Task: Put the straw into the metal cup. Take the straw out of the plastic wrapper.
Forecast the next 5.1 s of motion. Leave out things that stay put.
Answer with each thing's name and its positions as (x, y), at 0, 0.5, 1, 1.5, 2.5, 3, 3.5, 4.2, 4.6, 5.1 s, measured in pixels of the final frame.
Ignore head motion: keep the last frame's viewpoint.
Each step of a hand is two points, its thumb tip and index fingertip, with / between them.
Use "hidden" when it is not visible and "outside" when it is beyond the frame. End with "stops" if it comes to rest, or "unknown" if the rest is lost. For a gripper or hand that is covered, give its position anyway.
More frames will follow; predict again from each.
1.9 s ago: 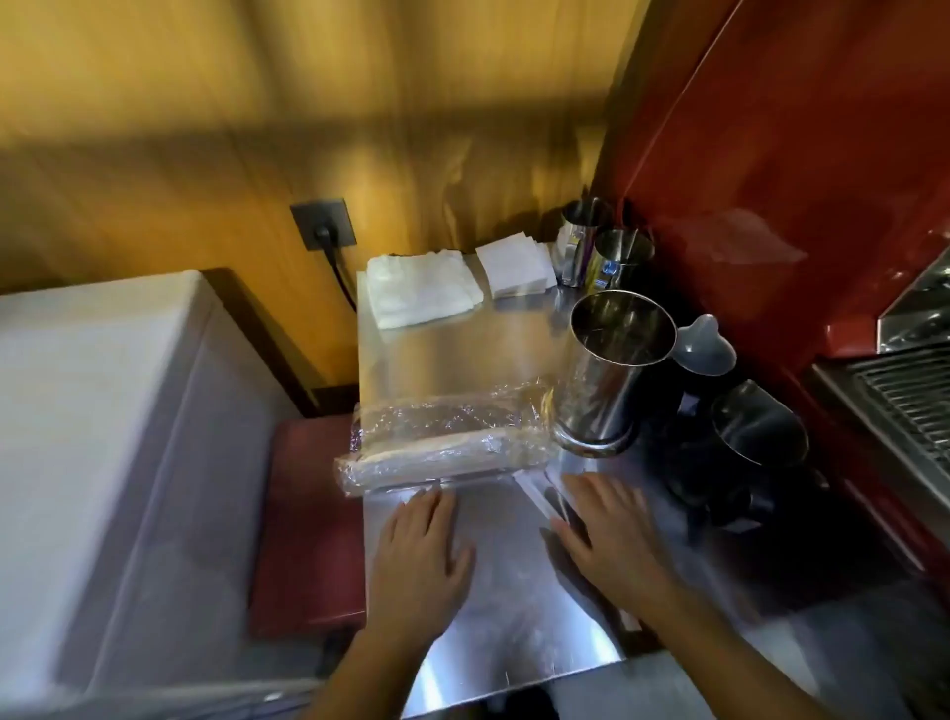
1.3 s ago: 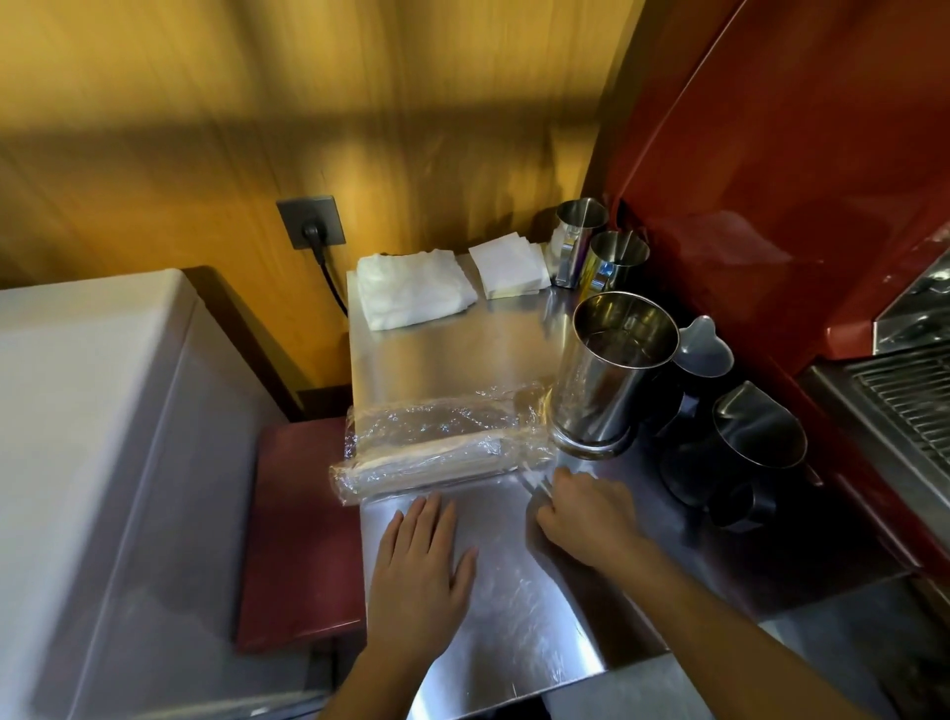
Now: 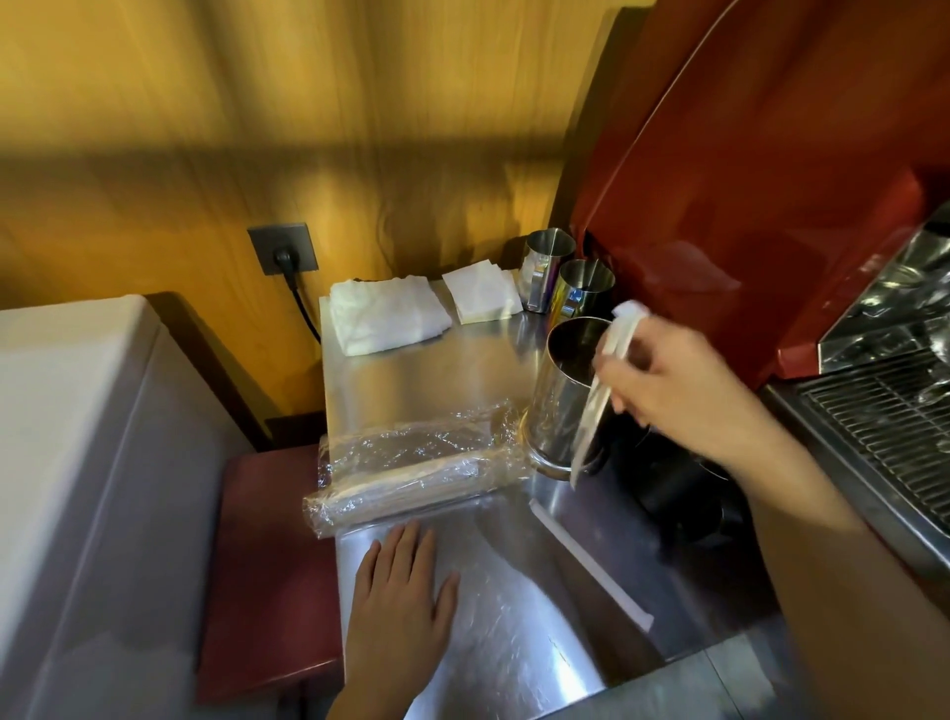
pair of paper-wrapped straws: (601, 389) (562, 358) (562, 358) (562, 358) hidden hidden hidden hidden hidden hidden
single paper-wrapped straw: (591, 564) (591, 564) (589, 572) (566, 560) hidden hidden hidden hidden hidden hidden
clear plastic bag: (420, 468) (420, 468) (420, 468) (420, 468) (420, 468) (422, 463) (411, 485) (403, 444) (404, 451) (407, 453)
bundle of paper-wrapped straws: (407, 490) (407, 490) (407, 490) (407, 490) (407, 490) (416, 490) (411, 520) (415, 552) (409, 574) (403, 583)
left hand: (450, 576)/(426, 554) (450, 581)/(429, 549) (448, 581)/(427, 547) (449, 578)/(428, 544) (442, 580)/(435, 553) (429, 520)/(426, 483) (428, 564)/(436, 513) (476, 571)/(450, 537) (479, 593)/(460, 574) (412, 320)/(433, 238)
right hand: (589, 357)/(594, 371) (602, 327)/(608, 335) (538, 500)/(561, 492) (538, 507)/(554, 510) (542, 348)/(537, 340) (445, 482)/(430, 455) (435, 477)/(431, 406) (443, 342)/(440, 345) (437, 307)/(435, 310) (409, 303)/(411, 303)

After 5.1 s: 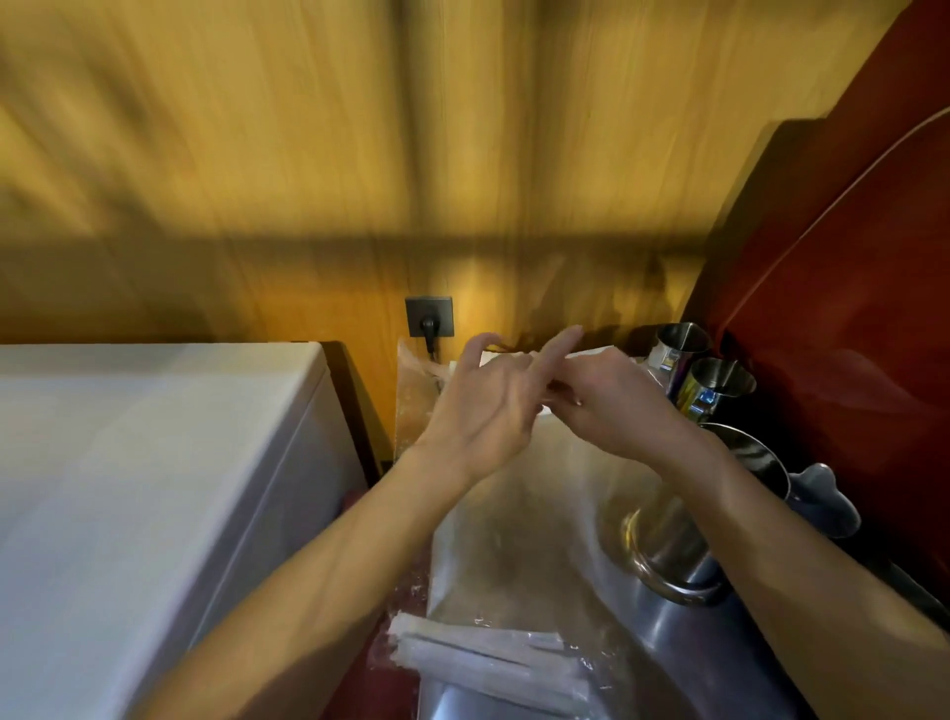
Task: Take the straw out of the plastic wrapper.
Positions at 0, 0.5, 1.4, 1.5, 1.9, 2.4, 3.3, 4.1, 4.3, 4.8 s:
clear plastic bag: (512, 527) (499, 517) (504, 421) (498, 388) (522, 417) (548, 420) (527, 427) (447, 464) (436, 453) (429, 416)
bundle of paper-wrapped straws: (490, 662) (489, 640) (545, 537) (539, 500) (629, 533) (637, 548) (647, 537) (563, 491) (531, 470) (480, 484)
left hand: (536, 401)/(567, 331) (492, 357)/(496, 348) (558, 242)/(552, 250) (536, 208)/(530, 213) (557, 344)/(570, 275) (625, 406)/(680, 366) (560, 356)/(536, 356) (412, 404)/(418, 415) (386, 378)/(399, 385) (414, 341)/(427, 348)
right hand: (535, 385)/(537, 385) (584, 441)/(588, 425) (600, 480)/(597, 484) (613, 480)/(606, 484) (645, 433)/(641, 435) (668, 472)/(663, 464) (728, 460)/(744, 483) (561, 403)/(566, 413) (582, 366)/(585, 372) (610, 358)/(616, 372)

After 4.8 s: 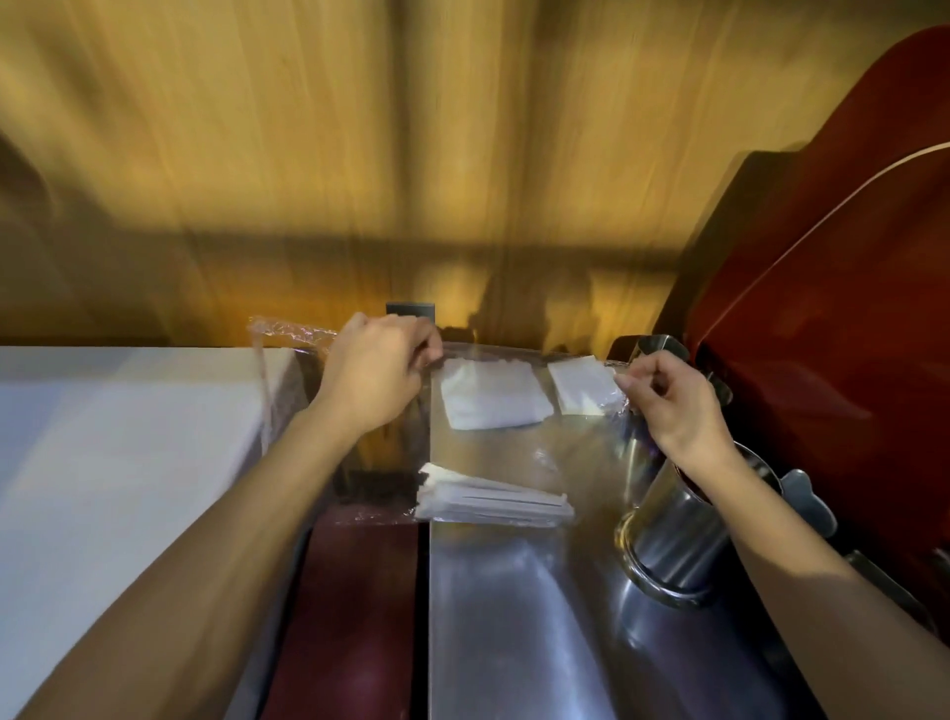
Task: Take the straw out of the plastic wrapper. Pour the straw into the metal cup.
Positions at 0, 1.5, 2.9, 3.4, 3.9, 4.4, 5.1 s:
clear plastic bag: (438, 430) (793, 321) (947, 401) outside outside outside outside
bundle of paper-wrapped straws: (493, 500) (777, 449) (939, 538) outside outside outside outside
left hand: (423, 353)/(436, 361) (796, 138)/(808, 134) outside outside outside outside outside
right hand: (617, 372)/(623, 386) outside outside outside outside outside outside

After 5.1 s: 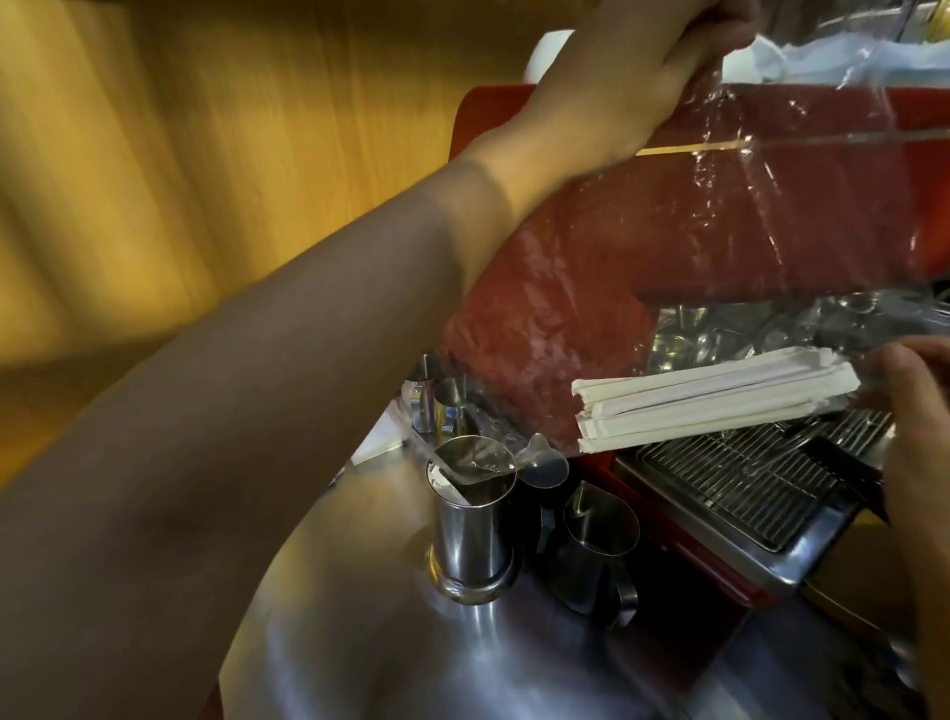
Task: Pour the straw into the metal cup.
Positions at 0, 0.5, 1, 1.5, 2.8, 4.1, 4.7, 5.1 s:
clear plastic bag: (653, 267) (577, 298) (517, 309) (523, 331) (491, 298) (458, 290) (422, 315) (360, 454)
bundle of paper-wrapped straws: (712, 398) (628, 417) (549, 439) (552, 440) (512, 428) (477, 489) stops
left hand: (727, 29)/(728, 57) (565, 136)/(573, 140) (483, 193)/(482, 199) (449, 283)/(445, 288) (341, 327)/(340, 322) (325, 349)/(324, 354) (273, 331)/(274, 330) (201, 442)/(219, 462)
right hand: (894, 347)/(868, 356) (773, 343)/(777, 323) (723, 314)/(721, 309) (712, 325)/(728, 309) (579, 320)/(582, 317) (545, 330)/(551, 342) (523, 296)/(532, 306) (457, 396)/(460, 404)

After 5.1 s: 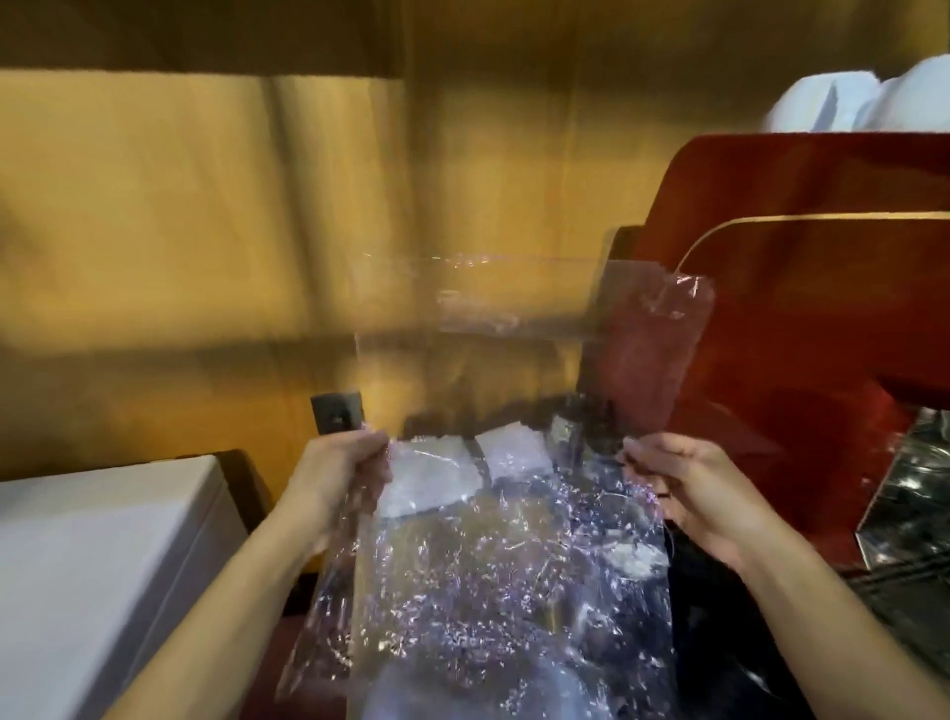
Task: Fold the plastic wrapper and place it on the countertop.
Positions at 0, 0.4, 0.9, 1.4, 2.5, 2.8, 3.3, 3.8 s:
clear plastic bag: (512, 482) (457, 535) (446, 606) (471, 599) (422, 546) (431, 523) (432, 515) (435, 530)
left hand: (387, 433)/(397, 454) (325, 507)/(341, 516) (276, 561)/(281, 572) (339, 540)/(339, 509) (294, 423)/(346, 451) (332, 471)/(383, 459) (383, 528)/(376, 496) (353, 524)/(364, 519)
right hand: (621, 451)/(622, 460) (570, 487)/(563, 487) (567, 522)/(569, 522) (561, 509)/(569, 499) (497, 479)/(489, 478) (512, 465)/(503, 461) (504, 501)/(497, 498) (512, 515)/(493, 499)

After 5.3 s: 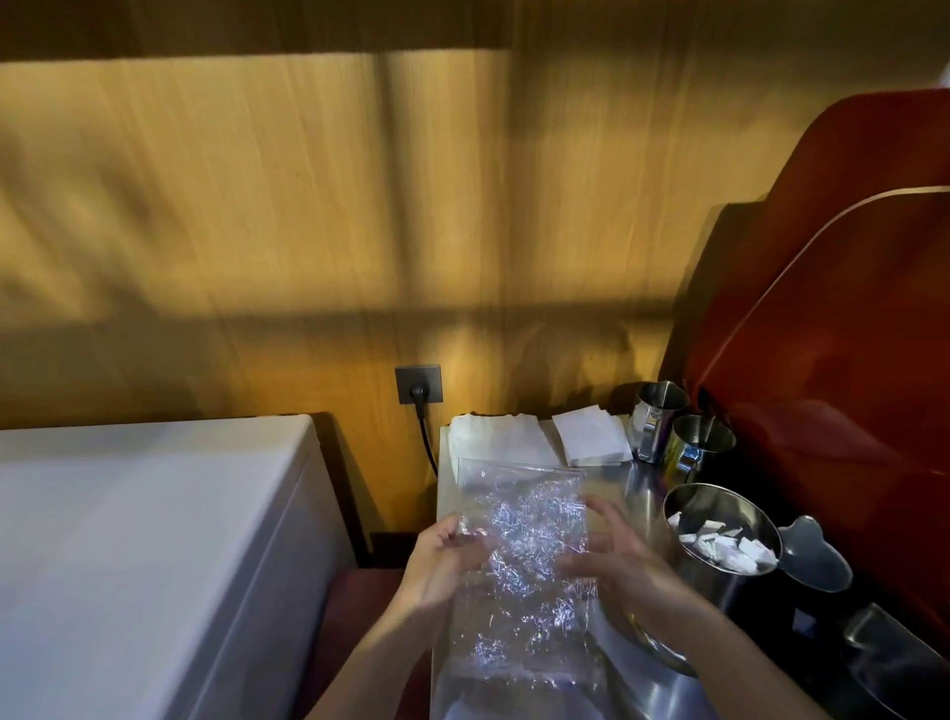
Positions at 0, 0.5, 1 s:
clear plastic bag: (527, 572) (523, 595) (512, 557)
left hand: (500, 549)/(499, 538) (472, 586)/(459, 557) (483, 549)/(474, 519)
right hand: (553, 570)/(564, 499) (564, 584)/(575, 543) (534, 552)/(538, 532)

